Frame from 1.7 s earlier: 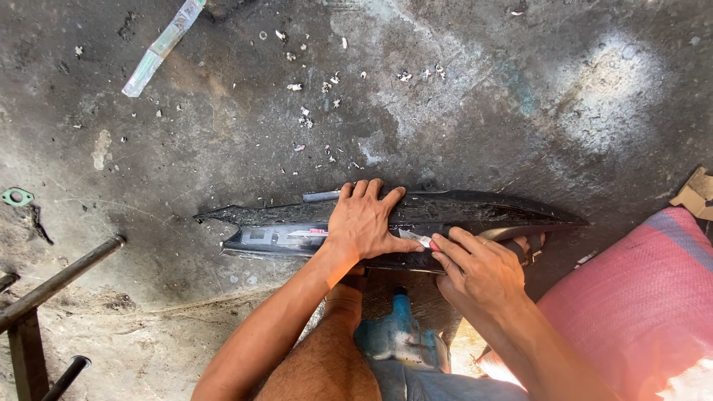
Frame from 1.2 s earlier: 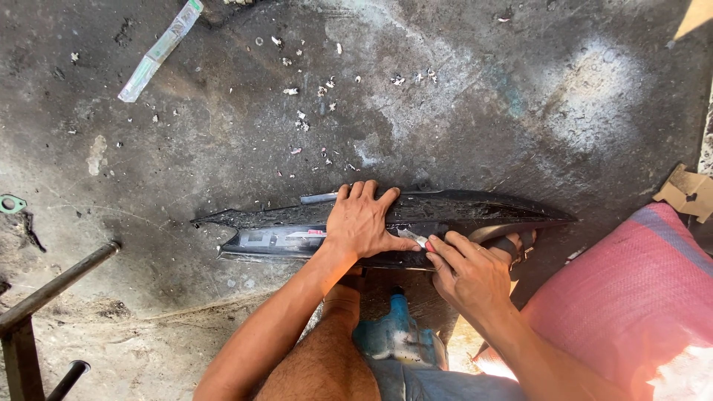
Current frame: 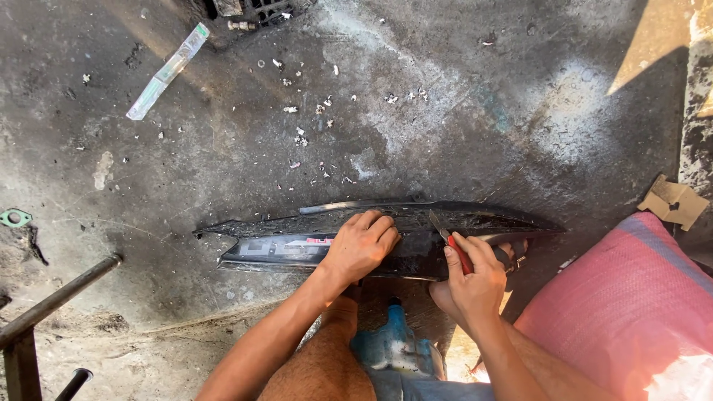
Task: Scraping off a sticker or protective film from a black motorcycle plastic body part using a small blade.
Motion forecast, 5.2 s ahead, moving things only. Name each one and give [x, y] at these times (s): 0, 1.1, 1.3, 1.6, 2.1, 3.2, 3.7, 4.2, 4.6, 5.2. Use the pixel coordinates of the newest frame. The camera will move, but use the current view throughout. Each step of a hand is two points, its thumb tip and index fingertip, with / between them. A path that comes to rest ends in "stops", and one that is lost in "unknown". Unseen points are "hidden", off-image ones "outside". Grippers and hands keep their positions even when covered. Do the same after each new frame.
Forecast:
red utility knife: [451, 241] [460, 232] [466, 233] [443, 237] [428, 251] [420, 249] [421, 249] [422, 247] [424, 246] [424, 240]
left hand: [398, 230]/[393, 231] [370, 210]/[375, 191] [384, 232]/[353, 200] [397, 268]/[381, 206] [400, 266]/[383, 204] [409, 255]/[385, 203] [411, 253]/[383, 204] stops
right hand: [448, 249]/[452, 235] [461, 239]/[461, 225] [464, 239]/[464, 224] [444, 251]/[442, 230] [429, 259]/[425, 248] [423, 257]/[421, 246] [425, 256]/[422, 246] [427, 255]/[425, 244] [427, 253]/[427, 245] [426, 246]/[424, 237]

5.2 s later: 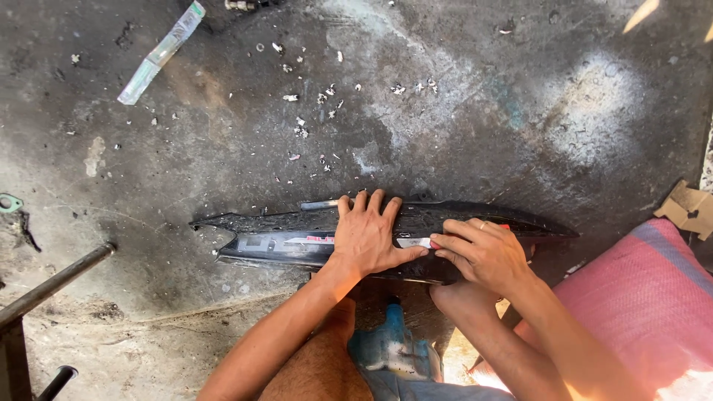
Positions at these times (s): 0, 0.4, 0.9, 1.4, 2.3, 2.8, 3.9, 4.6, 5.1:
red utility knife: [436, 242] [434, 238] [435, 240] [437, 236] [459, 226] [431, 237] [436, 229] [429, 248] [435, 245]
left hand: [424, 252]/[395, 204] [422, 247]/[395, 204] [426, 248]/[395, 202] [421, 246]/[393, 204] [427, 257]/[400, 190] [423, 247]/[396, 197] [420, 228]/[391, 207] [414, 260]/[394, 197] [422, 249]/[397, 199]
right hand: [438, 248]/[436, 238] [436, 243]/[434, 233] [439, 245]/[436, 235] [439, 242]/[437, 233] [465, 235]/[462, 221] [433, 244]/[433, 233] [443, 235]/[441, 226] [432, 253]/[430, 241] [441, 257]/[437, 245]

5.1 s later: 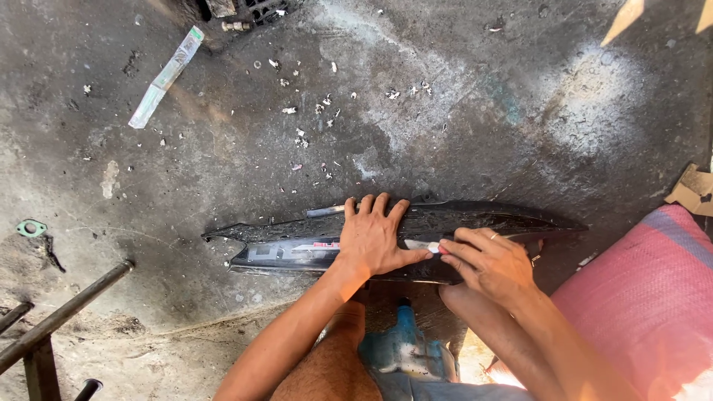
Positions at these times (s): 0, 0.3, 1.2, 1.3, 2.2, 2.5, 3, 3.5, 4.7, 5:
red utility knife: [442, 248] [444, 243] [449, 243] [450, 239] [450, 241] [450, 232] [445, 239] [496, 198] [448, 238] [443, 238]
left hand: [429, 253]/[403, 203] [431, 250]/[401, 207] [437, 250]/[399, 213] [436, 248]/[398, 214] [440, 249]/[399, 214] [438, 240]/[398, 213] [422, 261]/[400, 179] [419, 220]/[373, 194] [381, 185]/[388, 176] [421, 220]/[414, 176]
right hand: [448, 259]/[444, 248] [449, 252]/[446, 242] [453, 248]/[450, 240] [453, 247]/[451, 237] [455, 248]/[452, 238] [453, 238]/[450, 228] [448, 246]/[446, 234] [493, 206]/[500, 188] [456, 226]/[440, 222] [449, 229]/[433, 228]

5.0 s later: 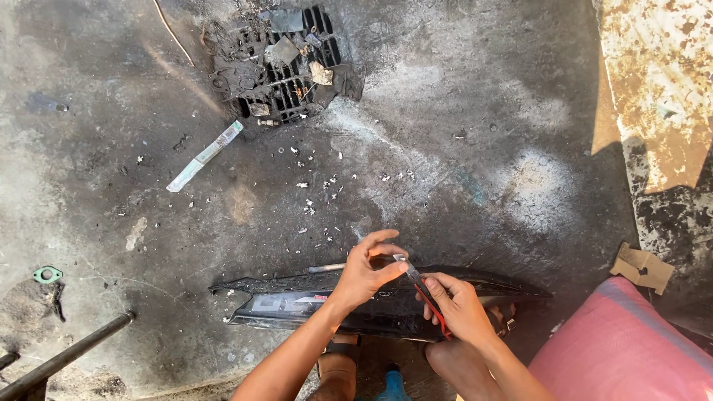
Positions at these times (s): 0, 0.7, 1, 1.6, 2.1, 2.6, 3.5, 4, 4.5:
left hand: [404, 269]/[398, 235] [403, 265]/[399, 252] [399, 261]/[399, 254] [404, 263]/[401, 255] [403, 262]/[403, 257] [405, 262]/[404, 253] [413, 263]/[406, 248] [409, 259]/[405, 249] [409, 263]/[409, 258]
right hand: [429, 281]/[415, 283] [423, 281]/[414, 277] [422, 283]/[414, 277] [419, 287]/[415, 274] stops

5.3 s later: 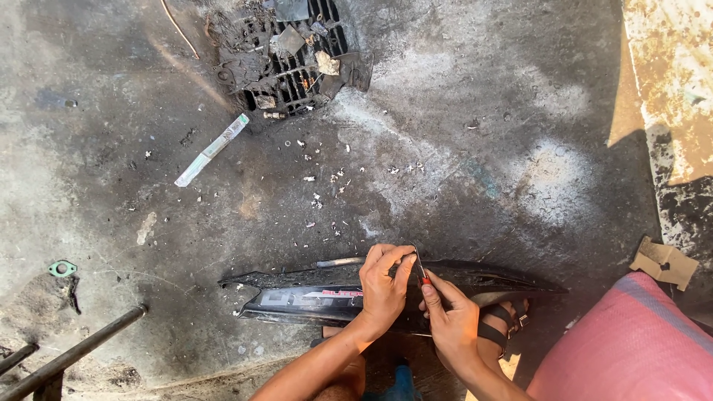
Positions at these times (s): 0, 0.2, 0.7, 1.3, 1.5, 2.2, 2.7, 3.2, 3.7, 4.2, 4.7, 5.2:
red utility knife: [426, 281] [426, 280] [427, 279] [427, 285] [454, 282] [468, 277] [427, 311] [416, 311] [416, 311] [453, 286] [417, 311] [408, 310]
left hand: [413, 259]/[412, 250] [414, 261]/[415, 253] [415, 262]/[416, 257] [416, 264]/[414, 261] [387, 254]/[382, 256] [360, 279]/[338, 249] [385, 330]/[376, 263] [399, 318]/[386, 267] [402, 317]/[388, 270] [404, 303]/[381, 267] [395, 333]/[384, 265] [398, 320]/[386, 271]
right hand: [423, 290]/[423, 272] [424, 291]/[424, 273] [425, 288]/[425, 270] [428, 287]/[423, 273] [459, 275]/[447, 268] [476, 276]/[468, 260] [439, 326]/[423, 308] [424, 320]/[414, 306] [422, 321]/[419, 309] [459, 295]/[456, 281] [422, 323]/[414, 305] [410, 320]/[403, 305]

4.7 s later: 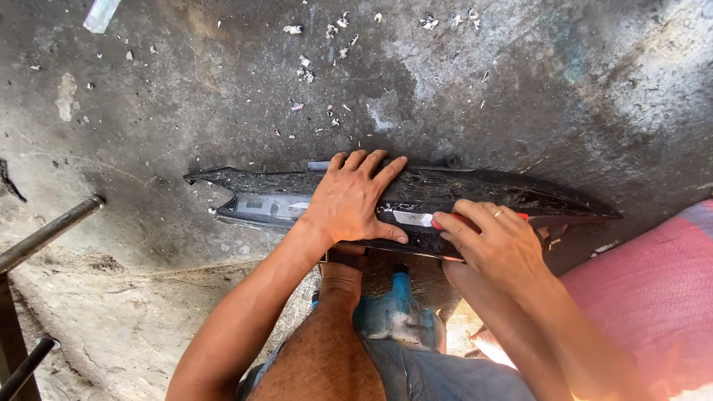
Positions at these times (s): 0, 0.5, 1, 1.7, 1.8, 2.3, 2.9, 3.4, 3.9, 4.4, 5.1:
red utility knife: [439, 222] [428, 221] [427, 223] [440, 211] [445, 212] [456, 216] [432, 227] [432, 224] [429, 224] [465, 203] [433, 227]
left hand: [407, 243]/[402, 157] [412, 228]/[403, 165] [413, 230]/[401, 166] [421, 208]/[397, 161] [420, 222]/[401, 157] [390, 207]/[386, 200] [389, 195]/[379, 156] [420, 233]/[405, 164] [418, 231]/[407, 170] [424, 200]/[398, 169] [422, 235]/[412, 168]
right hand: [442, 236]/[436, 215] [429, 232]/[422, 213] [431, 235]/[424, 216] [442, 222]/[443, 205] [445, 221]/[447, 205] [455, 224]/[457, 209] [434, 236]/[433, 221] [433, 234]/[430, 218] [434, 233]/[427, 216] [471, 210]/[475, 193] [436, 237]/[433, 219]

